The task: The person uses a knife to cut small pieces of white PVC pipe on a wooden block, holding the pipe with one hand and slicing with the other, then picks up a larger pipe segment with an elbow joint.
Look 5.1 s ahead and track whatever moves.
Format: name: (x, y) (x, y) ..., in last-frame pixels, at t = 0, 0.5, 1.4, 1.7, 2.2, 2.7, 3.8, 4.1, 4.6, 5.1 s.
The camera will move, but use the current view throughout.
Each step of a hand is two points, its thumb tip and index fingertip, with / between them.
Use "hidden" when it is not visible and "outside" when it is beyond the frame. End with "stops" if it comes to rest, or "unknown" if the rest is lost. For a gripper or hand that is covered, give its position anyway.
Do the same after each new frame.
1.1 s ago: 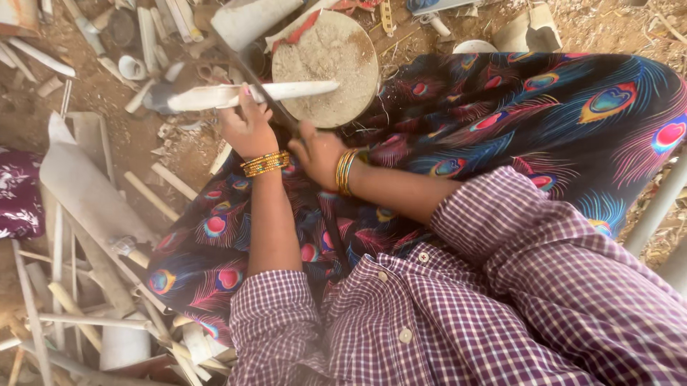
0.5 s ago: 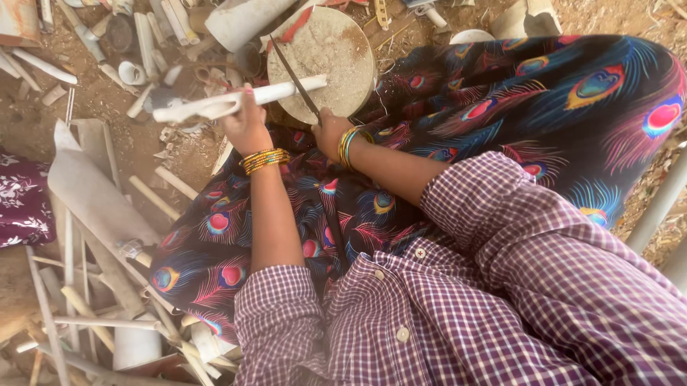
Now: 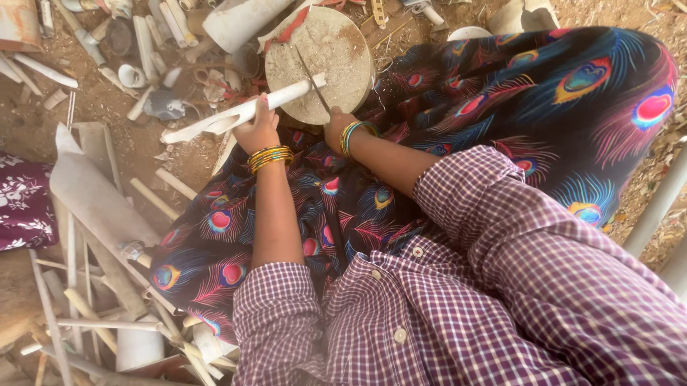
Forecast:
white PVC pipe with jagged end: (247, 109) (236, 113) (177, 181) (178, 188) (215, 163) (229, 151) (268, 94) (254, 103) (248, 111) (250, 102)
long dark-bladed knife: (315, 85) (303, 86) (235, 51) (229, 34) (253, 82) (300, 84) (301, 40) (295, 64) (299, 83) (238, 93)
left hand: (261, 96)/(260, 97) (249, 98)/(250, 99) (186, 157)/(165, 138) (183, 172)/(163, 149) (222, 148)/(198, 116) (243, 134)/(214, 107) (287, 96)/(276, 86) (258, 103)/(250, 100) (246, 111)/(221, 102) (240, 115)/(222, 104)
right hand: (319, 130)/(329, 122) (316, 130)/(324, 124) (315, 105)/(311, 82) (290, 105)/(292, 83) (318, 113)/(323, 93) (318, 112)/(328, 95) (327, 93)/(335, 82) (322, 109)/(333, 107) (323, 126)/(335, 120) (290, 149)/(297, 137)

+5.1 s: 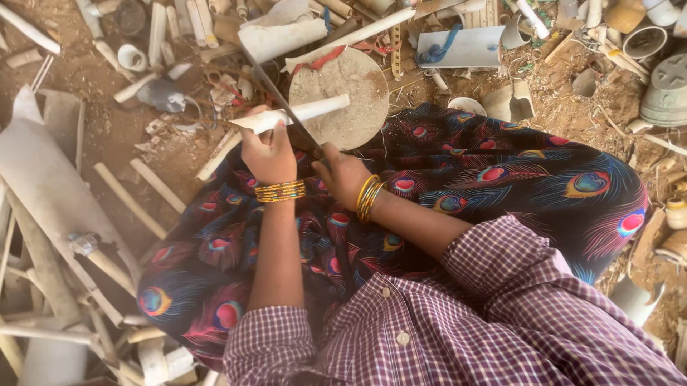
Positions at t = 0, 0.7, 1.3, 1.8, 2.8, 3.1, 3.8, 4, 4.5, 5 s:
long dark-bladed knife: (281, 102) (326, 127) (313, 118) (286, 117) (325, 110) (302, 111) (309, 109) (345, 103) (337, 113) (315, 105)
left hand: (279, 123)/(265, 108) (276, 128)/(266, 113) (279, 126)/(266, 108) (267, 122)/(263, 108) (242, 129)/(256, 109) (277, 118)/(267, 109) (263, 109)/(259, 116) (265, 109)/(259, 121) (262, 105)/(258, 114) (259, 95)/(254, 105)
right hand: (317, 164)/(323, 154) (331, 157)/(339, 150) (326, 152)/(332, 148) (317, 167)/(323, 157) (329, 166)/(333, 155) (328, 164)/(336, 155) (333, 156)/(340, 151) (342, 149)/(351, 146) (338, 154)/(347, 149) (335, 155)/(341, 150)

